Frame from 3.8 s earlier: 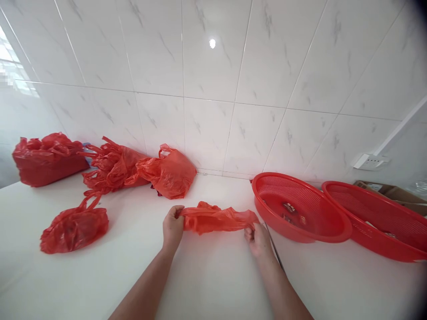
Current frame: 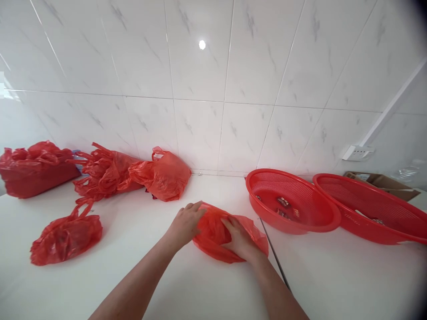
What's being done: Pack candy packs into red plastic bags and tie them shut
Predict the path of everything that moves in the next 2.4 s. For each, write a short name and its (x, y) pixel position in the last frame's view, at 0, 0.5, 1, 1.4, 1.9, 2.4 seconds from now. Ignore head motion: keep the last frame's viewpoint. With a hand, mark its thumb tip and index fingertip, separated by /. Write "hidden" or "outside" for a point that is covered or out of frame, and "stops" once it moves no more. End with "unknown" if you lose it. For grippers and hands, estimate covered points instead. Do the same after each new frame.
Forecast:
red plastic bag: (220, 234) (221, 236) (216, 235) (214, 230) (213, 222) (212, 220)
red plastic basket: (292, 202) (292, 202) (292, 202) (292, 202) (290, 207) (318, 239)
left hand: (194, 229)/(208, 216) (195, 224)/(202, 208) (196, 219)/(198, 209) (193, 215)/(193, 207) (188, 214)/(187, 205) (186, 215)/(184, 205)
right hand: (222, 246)/(221, 220) (221, 228)/(221, 214) (218, 229)/(217, 214) (227, 224)/(220, 219) (294, 241)/(286, 235) (319, 290)/(301, 276)

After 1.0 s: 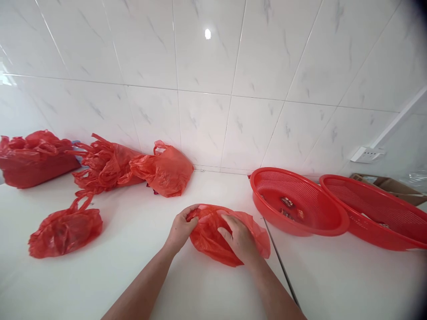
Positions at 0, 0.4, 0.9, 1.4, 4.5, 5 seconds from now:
red plastic bag: (219, 234) (217, 229) (216, 221) (215, 218) (221, 223) (221, 223)
red plastic basket: (298, 203) (298, 203) (296, 208) (327, 244) (309, 272) (309, 272)
left hand: (199, 217)/(201, 206) (196, 213)/(195, 205) (190, 212)/(189, 202) (188, 212)/(186, 201) (194, 215)/(194, 203) (193, 215)/(195, 203)
right hand: (222, 228)/(220, 213) (231, 224)/(224, 218) (301, 244)/(291, 237) (326, 295)/(307, 280) unknown

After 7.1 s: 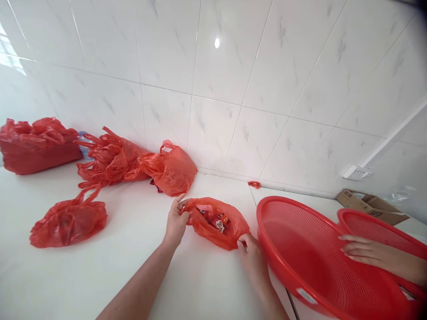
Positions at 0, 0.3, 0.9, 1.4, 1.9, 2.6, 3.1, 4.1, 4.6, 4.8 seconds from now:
red plastic bag: (216, 224) (219, 229) (254, 226) (290, 237) (251, 219) (243, 230) (227, 224) (230, 227) (234, 230) (234, 232)
left hand: (190, 213)/(186, 194) (188, 212)/(179, 197) (204, 171)/(199, 158) (206, 164)/(202, 154) (203, 219)/(198, 189) (204, 202)/(209, 203) (204, 207)/(206, 211) (222, 220)/(222, 219) (218, 223)/(224, 209) (217, 223)/(225, 213)
right hand: (241, 241)/(240, 246) (237, 245)/(238, 234) (268, 218)/(266, 222) (299, 216)/(292, 214) unknown

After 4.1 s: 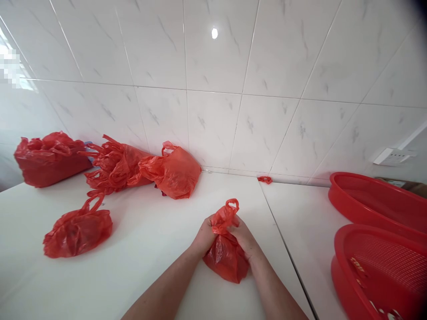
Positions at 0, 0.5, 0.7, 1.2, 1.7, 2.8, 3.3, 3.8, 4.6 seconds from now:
red plastic bag: (225, 249) (232, 251) (232, 253) (229, 258) (229, 255) (229, 232) (219, 241) (122, 231) (122, 231)
large red bag stuffed with spare bags: (176, 172) (176, 172) (176, 172) (176, 172) (176, 172) (176, 172) (176, 172) (176, 172) (187, 176)
left hand: (228, 225)/(229, 224) (224, 228)/(230, 213) (224, 228)/(231, 216) (220, 223)/(223, 228) (225, 227)/(225, 230) (210, 215)/(199, 201) (202, 230)/(211, 218) (135, 210)/(118, 196) (185, 187)/(188, 177)
right hand: (225, 223)/(223, 216) (230, 218)/(228, 221) (233, 219)/(232, 224) (235, 222)/(236, 228) (232, 225)/(230, 220) (254, 212)/(253, 207) (236, 222)/(234, 218) stops

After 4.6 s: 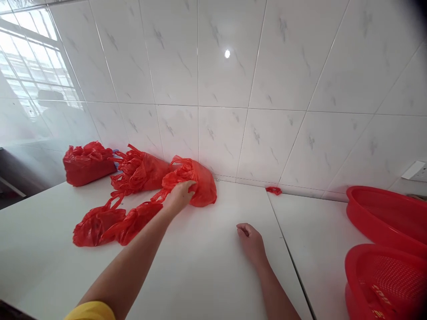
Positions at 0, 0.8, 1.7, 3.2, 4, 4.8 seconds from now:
large red bag stuffed with spare bags: (195, 182) (217, 196) (189, 197) (189, 187) stops
red plastic bag: hidden hidden hidden (186, 217) (263, 230) (248, 220)
left hand: (192, 192)/(195, 183) (212, 219)/(205, 199) (174, 220)/(172, 223) (193, 224)/(195, 222) (205, 211)/(209, 215) (229, 235)/(225, 231)
right hand: (240, 229)/(237, 227) (231, 228)/(246, 210) (214, 214)/(218, 203) (217, 214)/(217, 210) (269, 226)/(267, 226) (264, 228)/(262, 225)

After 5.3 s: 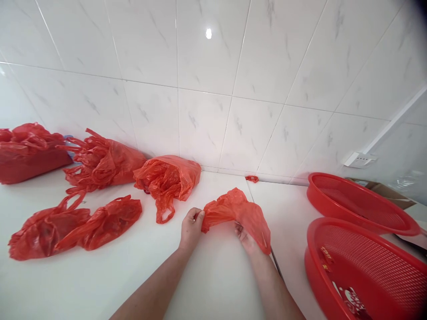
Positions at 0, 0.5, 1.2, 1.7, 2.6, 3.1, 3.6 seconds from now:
red plastic bag: (237, 213) (232, 215) (222, 231) (230, 225) (221, 227) (226, 233) (223, 232)
left hand: (204, 212)/(203, 218) (235, 247)/(237, 235) (214, 207)/(215, 207) (194, 212)/(193, 198) unknown
right hand: (243, 213)/(240, 212) (251, 212)/(253, 216) (239, 225)/(236, 229) unknown

